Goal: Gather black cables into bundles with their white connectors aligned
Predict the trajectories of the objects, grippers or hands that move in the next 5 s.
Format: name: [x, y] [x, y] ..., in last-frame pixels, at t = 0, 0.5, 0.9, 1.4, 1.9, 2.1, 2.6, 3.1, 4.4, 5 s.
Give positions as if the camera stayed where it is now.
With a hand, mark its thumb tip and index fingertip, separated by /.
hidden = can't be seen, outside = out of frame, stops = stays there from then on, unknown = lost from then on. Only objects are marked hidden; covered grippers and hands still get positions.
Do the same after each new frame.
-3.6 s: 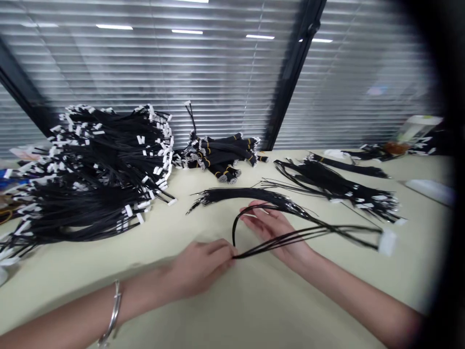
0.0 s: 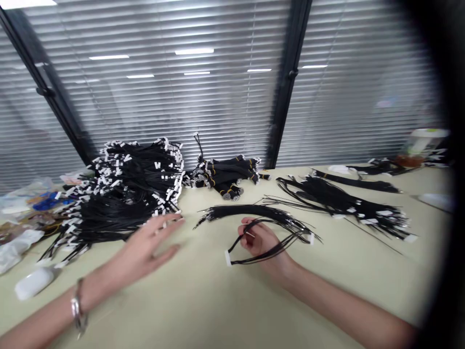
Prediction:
black cable harness with white connectors: [269, 244] [286, 256] [228, 219] [229, 228] [223, 226] [224, 226] [225, 227] [226, 227] stops
single thin black wire: hidden [302, 223] [258, 219] [258, 220] [289, 262] [263, 235] [289, 229] [250, 233] [271, 243] [237, 238]
left hand: [171, 247]/[182, 221] [235, 260]/[239, 265] [213, 237]/[218, 243] [229, 267]/[218, 248] [228, 266]/[221, 250] [227, 268]/[221, 250] [224, 270]/[222, 260] [224, 269]/[224, 259] [223, 270]/[224, 265] [223, 271]/[223, 264]
right hand: [248, 222]/[245, 223] [244, 231]/[242, 235] [249, 227]/[248, 232] [249, 226]/[245, 236] [237, 249]/[230, 253] [231, 248]/[230, 258] [231, 253]/[232, 266] [231, 256]/[227, 260] [228, 262]/[229, 269] [236, 260]/[228, 265]

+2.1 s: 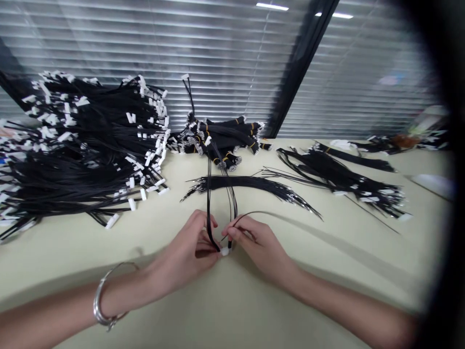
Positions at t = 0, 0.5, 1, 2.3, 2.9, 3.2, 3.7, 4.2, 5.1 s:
black cable harness with white connectors: [221, 202] [222, 202] [223, 202] [227, 200] [227, 200] [229, 200] [228, 200] [222, 203] [224, 211]
single thin black wire: [272, 214] [309, 209] [254, 211] [282, 224] [237, 216] [197, 217] [211, 186] [218, 202] hidden
left hand: [222, 251]/[216, 231] [220, 253]/[217, 242] [219, 252]/[219, 241] [217, 253]/[219, 248] stops
right hand: [230, 228]/[227, 239] [228, 233]/[228, 247] [227, 237]/[222, 242] [224, 244]/[225, 251] [234, 241]/[224, 247] [229, 243]/[227, 249] [226, 244]/[229, 250] [224, 245]/[229, 251] [283, 194]/[280, 198]

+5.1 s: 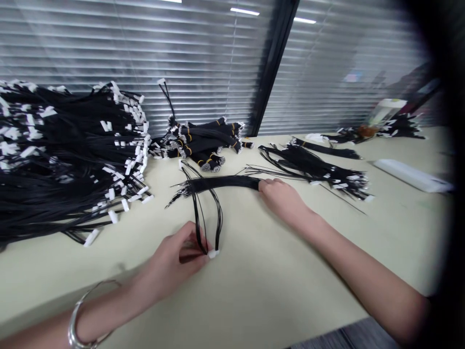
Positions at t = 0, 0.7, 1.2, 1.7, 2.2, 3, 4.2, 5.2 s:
black cable harness with white connectors: [207, 213] [206, 204] [204, 206] [203, 208] [200, 205] [206, 210] [206, 213] [202, 211]
single thin black wire: hidden [215, 206] [210, 209] [208, 209] [204, 200] stops
left hand: [208, 254]/[205, 248] [197, 250]/[201, 249] [196, 256]/[198, 256] [195, 258]/[200, 257] [201, 256]/[203, 257] [208, 253]/[200, 249] [203, 257]/[202, 254] [203, 258]/[204, 255]
right hand: [264, 190]/[262, 194] [212, 237]/[213, 241] [209, 242]/[209, 247] [209, 245]/[209, 250] [206, 251]/[207, 255] [267, 187]/[269, 188] [214, 238]/[217, 240] [210, 243]/[213, 240]

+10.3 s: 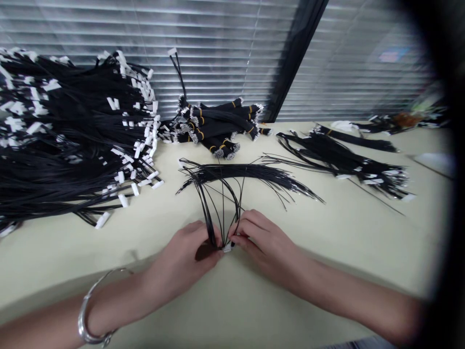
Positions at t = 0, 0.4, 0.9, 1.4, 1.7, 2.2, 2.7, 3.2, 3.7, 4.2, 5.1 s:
single thin black wire: hidden hidden hidden [231, 198] [231, 198] [231, 198] [231, 196] [241, 204] [245, 198] [244, 198] hidden
right hand: [235, 235]/[233, 241] [235, 239]/[230, 243] [231, 240]/[232, 249] [233, 241]/[234, 237] [231, 242]/[228, 245] [232, 239]/[232, 240] [252, 213]/[254, 211] [254, 224]/[245, 219] [236, 232]/[236, 235] [233, 238]/[231, 240] [278, 194]/[281, 196]

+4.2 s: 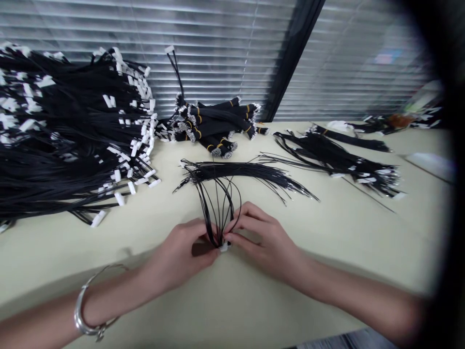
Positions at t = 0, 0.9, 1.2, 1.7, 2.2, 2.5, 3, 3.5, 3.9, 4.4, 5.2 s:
single thin black wire: hidden hidden hidden [239, 184] [232, 193] [232, 193] [232, 193] hidden hidden hidden hidden
single thin black wire: hidden hidden hidden hidden [247, 183] [247, 183] [247, 183] [246, 183] [235, 193] stops
right hand: [228, 236]/[227, 238] [274, 192]/[276, 194] [290, 191]/[290, 197] [244, 212]/[247, 216] [226, 235]/[227, 240] [227, 238]/[228, 240] [228, 241]/[231, 243] [268, 201]/[272, 205] [229, 234]/[234, 237] [229, 234]/[231, 239] [234, 234]/[232, 240]

